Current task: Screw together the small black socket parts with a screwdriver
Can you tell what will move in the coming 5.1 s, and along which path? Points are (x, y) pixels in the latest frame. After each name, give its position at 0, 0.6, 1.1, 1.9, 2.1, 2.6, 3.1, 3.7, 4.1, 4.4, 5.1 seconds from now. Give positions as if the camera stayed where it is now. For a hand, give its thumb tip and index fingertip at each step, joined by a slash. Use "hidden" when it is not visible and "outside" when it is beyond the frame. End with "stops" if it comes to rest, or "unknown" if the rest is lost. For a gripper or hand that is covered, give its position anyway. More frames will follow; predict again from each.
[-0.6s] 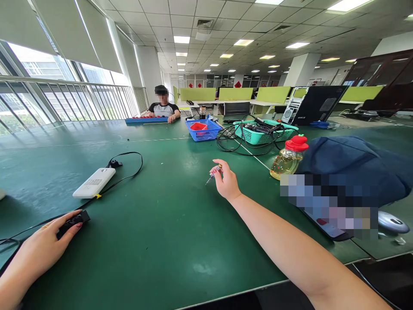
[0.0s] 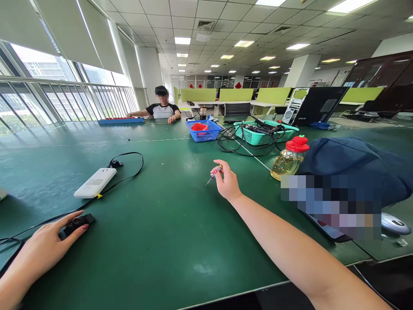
slim silver screwdriver: (214, 175) (214, 175) (213, 180) (214, 187) (213, 187) (211, 193) (205, 203) (205, 201) (207, 198) (208, 196) (209, 194)
black socket housing: (78, 225) (177, 192) (194, 185) stops
left hand: (86, 219)/(87, 214) (180, 195)/(181, 189) (197, 189)/(197, 177) (197, 187)/(198, 182) stops
right hand: (216, 171)/(213, 163) (212, 172)/(210, 162) (204, 177)/(209, 186) (208, 181)/(211, 191) (207, 184)/(209, 192) (204, 193)/(206, 198) (197, 198)/(203, 203) (197, 199)/(203, 202) (197, 196)/(205, 199) (199, 194)/(205, 198) (201, 192)/(207, 197)

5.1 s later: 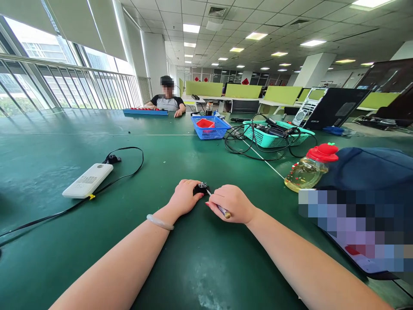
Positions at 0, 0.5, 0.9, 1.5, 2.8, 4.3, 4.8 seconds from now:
slim silver screwdriver: (218, 205) (228, 184) (228, 181) (229, 181) (227, 175) (227, 178) (225, 180)
left hand: (200, 193)/(202, 186) (201, 194)/(203, 186) (202, 196)/(204, 188) (204, 198)/(206, 190) (195, 180)/(189, 171) (206, 196)/(205, 189) (206, 196)/(205, 189)
right hand: (209, 201)/(215, 207) (221, 177)/(221, 188) (225, 171)/(229, 180) (224, 174)/(233, 179) (224, 177)/(227, 176) (227, 169)/(227, 177) (225, 170)/(226, 180)

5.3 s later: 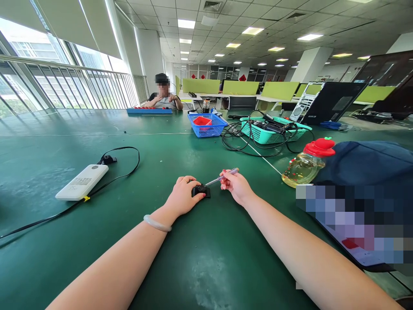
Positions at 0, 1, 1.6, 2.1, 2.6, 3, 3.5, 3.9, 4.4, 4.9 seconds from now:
slim silver screwdriver: (221, 177) (219, 179) (225, 178) (222, 181) (223, 180) (225, 180) (218, 189) (217, 185) (230, 176) (229, 177)
small black socket insert with metal terminals: hidden hidden (207, 200) (211, 207) stops
left hand: (204, 194)/(202, 187) (203, 195)/(203, 188) (200, 194)/(201, 185) (201, 195)/(200, 185) (201, 195)/(200, 185) (201, 195)/(201, 186) (202, 195)/(202, 187) (204, 192)/(203, 184) (192, 186)/(192, 181) (214, 202)/(214, 188)
right hand: (221, 170)/(222, 175) (219, 172)/(219, 177) (222, 169)/(225, 177) (216, 177)/(219, 185) (218, 178)/(219, 185) (219, 176)/(221, 183) (212, 188)/(213, 193) (213, 182)/(214, 188) (226, 169)/(226, 177) unknown

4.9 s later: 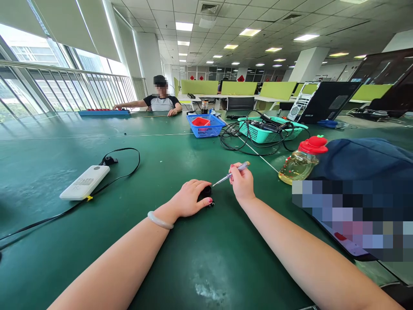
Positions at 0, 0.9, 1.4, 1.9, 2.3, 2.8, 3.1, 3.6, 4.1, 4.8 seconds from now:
black socket housing: (205, 194) (193, 207) (81, 216) (79, 210) (80, 211) (79, 211) (79, 212) (77, 214) stops
left hand: (212, 199)/(212, 186) (195, 213)/(201, 205) (87, 216)/(89, 200) (64, 214)/(72, 205) (71, 206)/(80, 200) (67, 206)/(73, 202) (71, 205)/(75, 202) (70, 209)/(72, 204) (52, 226)/(55, 214) (52, 224)/(50, 215)

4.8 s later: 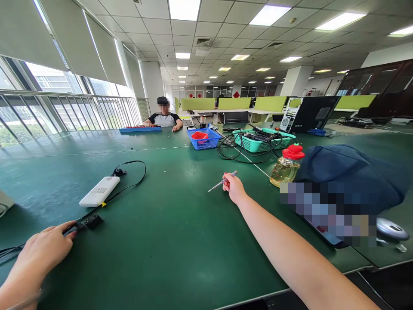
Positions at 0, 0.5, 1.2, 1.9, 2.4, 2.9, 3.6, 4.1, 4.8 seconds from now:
slim silver screwdriver: (223, 182) (222, 181) (222, 181) (222, 181) (221, 182) (222, 185) (214, 190) (210, 198) (209, 213)
black socket housing: (92, 221) (94, 218) (90, 219) (90, 221) (137, 209) (201, 198) (198, 198) stops
left hand: (73, 228)/(70, 221) (93, 215)/(92, 209) (95, 215)/(90, 211) (96, 218)/(88, 215) (138, 211)/(142, 202) (202, 199)/(204, 188) (201, 202)/(201, 195) (200, 200)/(200, 194) (198, 198)/(199, 192)
right hand: (222, 173)/(226, 179) (222, 173)/(225, 178) (222, 172)/(225, 178) (222, 172)/(225, 178) (221, 171)/(224, 178) (218, 172)/(223, 180) (211, 185)/(211, 192) (206, 196)/(205, 201) (196, 214)/(206, 212)

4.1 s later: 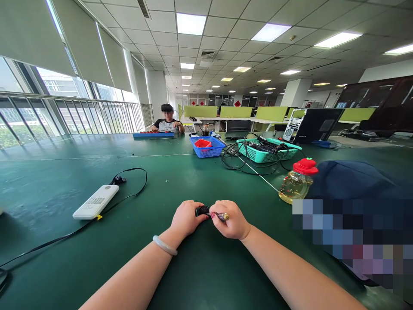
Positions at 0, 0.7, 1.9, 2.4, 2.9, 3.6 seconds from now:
slim silver screwdriver: (218, 215) (217, 232) (226, 208) (227, 201) (226, 200) (226, 197)
right hand: (213, 214)/(212, 219) (202, 233)/(213, 231) (222, 199)/(222, 214) (225, 188)/(224, 202) (224, 187)/(224, 200) (224, 192)/(224, 195)

